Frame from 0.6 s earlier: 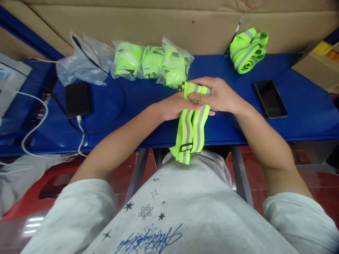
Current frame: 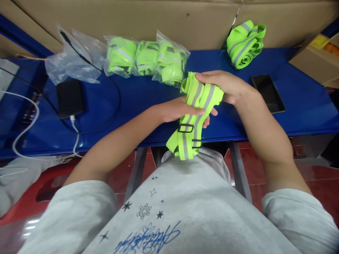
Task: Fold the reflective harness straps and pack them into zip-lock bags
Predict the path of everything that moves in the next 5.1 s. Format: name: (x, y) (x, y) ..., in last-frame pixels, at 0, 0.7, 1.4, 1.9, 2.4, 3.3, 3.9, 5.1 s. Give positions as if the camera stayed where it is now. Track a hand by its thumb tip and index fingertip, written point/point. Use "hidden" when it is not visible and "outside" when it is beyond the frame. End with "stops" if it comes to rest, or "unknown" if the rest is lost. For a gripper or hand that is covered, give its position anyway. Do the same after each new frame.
neon green reflective harness: (195, 111) (193, 112) (196, 101) (187, 109) (195, 99) (199, 82) (198, 87) (179, 67)
left hand: (211, 112)/(216, 115) (205, 96)/(210, 103) (205, 111)/(211, 110) (206, 102)/(204, 105) (204, 109)/(209, 103) (207, 78)/(179, 41) (205, 95)/(193, 72) (193, 69)/(180, 59)
right hand: (191, 75)/(192, 87) (185, 86)/(195, 88) (198, 60)/(193, 80) (190, 87)/(187, 87) (189, 79)/(191, 74) (197, 61)/(189, 77) (195, 59)/(184, 81) (187, 79)/(191, 79)

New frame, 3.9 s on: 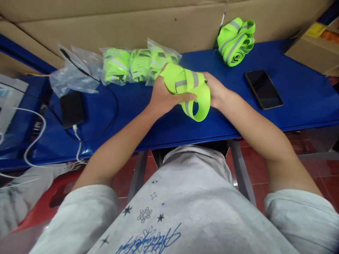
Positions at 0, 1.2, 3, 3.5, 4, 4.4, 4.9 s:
neon green reflective harness: (189, 88) (168, 71) (189, 75) (192, 77) (190, 87) (192, 90) (186, 92)
clear zip-lock bag: hidden hidden outside (169, 93) (167, 92) (166, 96) (163, 95)
left hand: (195, 96)/(183, 74) (182, 71)/(170, 63) outside (183, 103)/(175, 64) (183, 106)/(173, 68) (178, 111)/(173, 64) (182, 104)/(174, 65)
right hand: (183, 62)/(176, 84) (176, 82)/(182, 81) (183, 66)/(189, 67) (183, 70)/(189, 66) (182, 87)/(186, 73) (182, 90)/(185, 79) (179, 92)/(182, 82)

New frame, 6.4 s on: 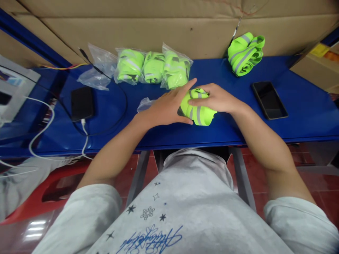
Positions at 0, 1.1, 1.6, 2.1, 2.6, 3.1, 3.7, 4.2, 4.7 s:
neon green reflective harness: (198, 107) (200, 91) (199, 89) (195, 100) (196, 99) (199, 98) (195, 101) (187, 97) (185, 100)
clear zip-lock bag: (167, 107) (174, 98) (167, 99) (170, 101) (174, 103) (177, 102) (172, 102) (165, 98) (159, 111)
left hand: (195, 126)/(198, 79) (191, 120)/(194, 65) (192, 112)/(192, 58) (187, 121)/(184, 88) (186, 120)/(186, 91) (187, 120)/(187, 88) (192, 116)/(190, 88) (183, 109)/(186, 81) (181, 111)/(184, 84)
right hand: (189, 102)/(194, 103) (191, 83)/(194, 86) (195, 76)/(195, 80) (190, 95)/(194, 95) (187, 100)/(191, 90) (193, 99)/(193, 88) (186, 97)/(190, 91) (182, 103)/(180, 82) (186, 102)/(182, 93)

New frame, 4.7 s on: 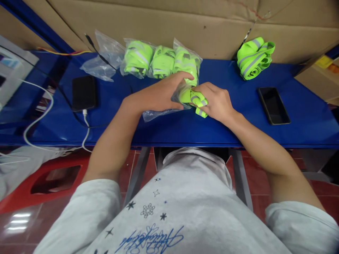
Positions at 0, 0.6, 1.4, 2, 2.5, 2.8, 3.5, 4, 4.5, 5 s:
neon green reflective harness: (193, 99) (201, 98) (229, 83) (209, 98) (217, 96) (210, 102) (202, 106) (200, 112) (197, 111) (195, 105)
clear zip-lock bag: (167, 107) (170, 113) (170, 113) (176, 121) (179, 123) (178, 125) (178, 124) (179, 125) (176, 121) (178, 118)
left hand: (190, 110)/(195, 83) (199, 107)/(197, 81) (195, 111)/(191, 104) (202, 112)/(197, 108) (206, 108)/(201, 105) (205, 114)/(198, 111) (203, 118)/(197, 110) (205, 118)/(196, 112) (201, 113)/(200, 105) (204, 112)/(201, 99)
right hand: (194, 101)/(191, 92) (194, 102)/(197, 91) (222, 84)/(225, 71) (198, 100)/(201, 83) (207, 98)/(207, 84) (202, 105)/(201, 94) (195, 92)/(200, 95) (198, 102)/(197, 106) (203, 95)/(196, 100) (190, 107)/(194, 100)

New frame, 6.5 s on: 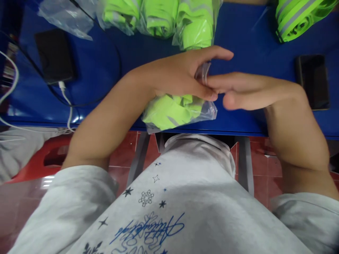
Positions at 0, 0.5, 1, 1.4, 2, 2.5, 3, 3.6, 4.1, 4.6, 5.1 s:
neon green reflective harness: (174, 109) (206, 91) (196, 90) (202, 91) (201, 75) (203, 81) (206, 83) (209, 93) (209, 100) (210, 103) (208, 100)
clear zip-lock bag: (181, 107) (207, 85) (197, 87) (204, 87) (204, 68) (205, 74) (208, 75) (210, 87) (209, 95) (211, 98) (209, 94)
left hand: (212, 100)/(232, 57) (210, 24)/(219, 39) (204, 32)/(211, 43) (223, 47)/(219, 56) outside/(226, 26) outside/(224, 22) outside/(230, 17) (218, 3)/(235, 27) (225, 27)/(234, 47) (225, 32)/(221, 53) (215, 48)/(215, 52)

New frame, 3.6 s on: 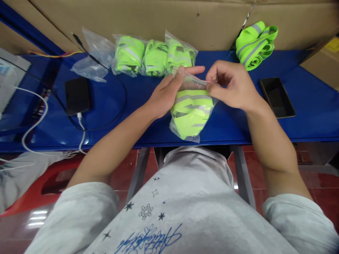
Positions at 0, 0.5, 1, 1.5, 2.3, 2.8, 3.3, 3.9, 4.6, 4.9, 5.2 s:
neon green reflective harness: (192, 113) (193, 118) (195, 120) (194, 118) (188, 115) hidden hidden (191, 115) stops
clear zip-lock bag: (192, 109) (193, 114) (196, 116) (194, 114) (189, 113) hidden hidden (192, 113) stops
left hand: (187, 64)/(202, 72) (194, 74)/(205, 82) (196, 75)/(198, 85) (193, 83)/(193, 86) (194, 82)/(193, 90) unknown
right hand: (200, 89)/(209, 88) (195, 95)/(207, 92) (194, 96)/(204, 93) (191, 91)/(199, 90) (258, 93)/(285, 77) unknown

